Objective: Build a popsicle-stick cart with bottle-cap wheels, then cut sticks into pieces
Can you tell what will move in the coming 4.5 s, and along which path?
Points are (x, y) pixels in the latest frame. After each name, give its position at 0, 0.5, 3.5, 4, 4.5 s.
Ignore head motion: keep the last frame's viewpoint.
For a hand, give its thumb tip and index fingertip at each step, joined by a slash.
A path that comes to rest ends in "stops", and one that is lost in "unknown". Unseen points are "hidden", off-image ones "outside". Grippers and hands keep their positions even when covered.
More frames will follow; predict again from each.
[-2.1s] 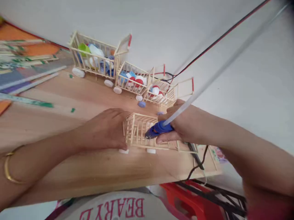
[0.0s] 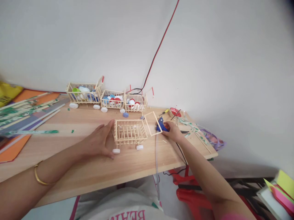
left hand: (114, 157)/(114, 120) (115, 158)/(116, 121) (113, 152)/(117, 120) (110, 151)/(112, 117) (110, 150)/(115, 119)

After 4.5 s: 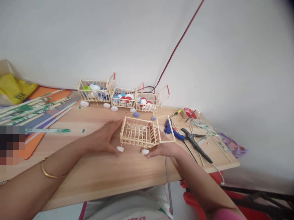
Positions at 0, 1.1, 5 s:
empty wooden stick cart with white wheels: (139, 133) (138, 128) (139, 126)
left hand: (120, 153)/(126, 119) (124, 148)/(126, 117) (121, 143)/(124, 118)
right hand: (146, 157)/(142, 132) (150, 150)/(144, 121) (149, 148)/(148, 118)

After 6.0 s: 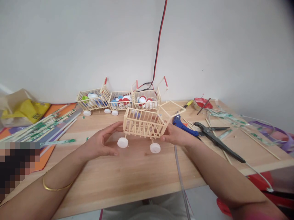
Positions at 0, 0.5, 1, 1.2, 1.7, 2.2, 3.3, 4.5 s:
empty wooden stick cart with white wheels: (144, 124) (143, 125) (139, 126) (138, 128) (136, 131) stops
left hand: (119, 155)/(123, 122) (120, 140)/(120, 129) (121, 139)/(121, 130) (121, 140)/(120, 129) (118, 139)/(119, 118) (117, 133)/(122, 121) (117, 133)/(122, 129) (122, 123)/(126, 123)
right hand: (161, 139)/(148, 119) (164, 134)/(148, 132) (161, 134)/(152, 141) (158, 132)/(154, 144) (155, 137)/(153, 150) (157, 137)/(157, 152) (194, 127)/(189, 138) (175, 132)/(169, 135)

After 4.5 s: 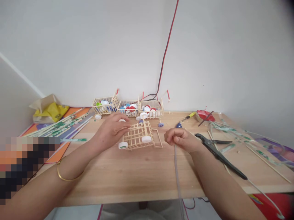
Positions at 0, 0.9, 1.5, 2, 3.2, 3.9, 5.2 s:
blue hot glue gun: (179, 126) (179, 126) (179, 126) (179, 126) (189, 118) (156, 113) (143, 116)
left hand: (128, 127)/(131, 128) (133, 126)/(133, 131) (116, 121)/(116, 122) (100, 112)/(101, 112) (114, 120)/(116, 122) unknown
right hand: (174, 139)/(168, 142) (174, 138)/(166, 140) (178, 128)/(172, 131) (187, 117)/(184, 123) (188, 121)/(186, 121) (157, 122)/(155, 126) (141, 120)/(159, 124)

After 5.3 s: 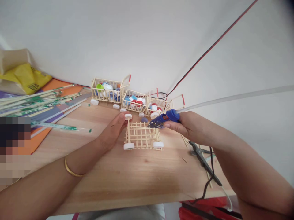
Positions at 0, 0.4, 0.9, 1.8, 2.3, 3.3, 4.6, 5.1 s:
blue hot glue gun: (164, 119) (161, 119) (160, 120) (159, 120) (161, 119) (156, 126) (151, 126) (145, 124)
left hand: (122, 114)/(130, 114) (123, 115)/(130, 115) (125, 116)/(131, 119) stops
right hand: (163, 124)/(176, 131) (161, 124)/(175, 130) (160, 125)/(173, 129) (159, 125)/(171, 128) (163, 124)/(173, 127) (160, 128)/(172, 134) (156, 127)/(168, 133) (153, 130)/(153, 130)

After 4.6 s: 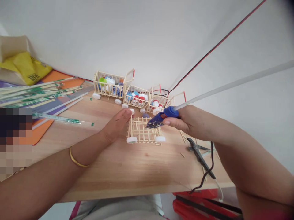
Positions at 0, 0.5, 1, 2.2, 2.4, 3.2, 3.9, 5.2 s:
blue hot glue gun: (163, 117) (158, 116) (162, 116) (154, 117) (155, 117) (156, 118) (155, 117) (157, 122)
right hand: (161, 121)/(171, 128) (158, 124)/(156, 125) (162, 121)/(163, 127) (151, 121)/(158, 125) (152, 121)/(160, 125) (154, 122)/(158, 125) (152, 121)/(158, 125) (156, 128)/(156, 128)

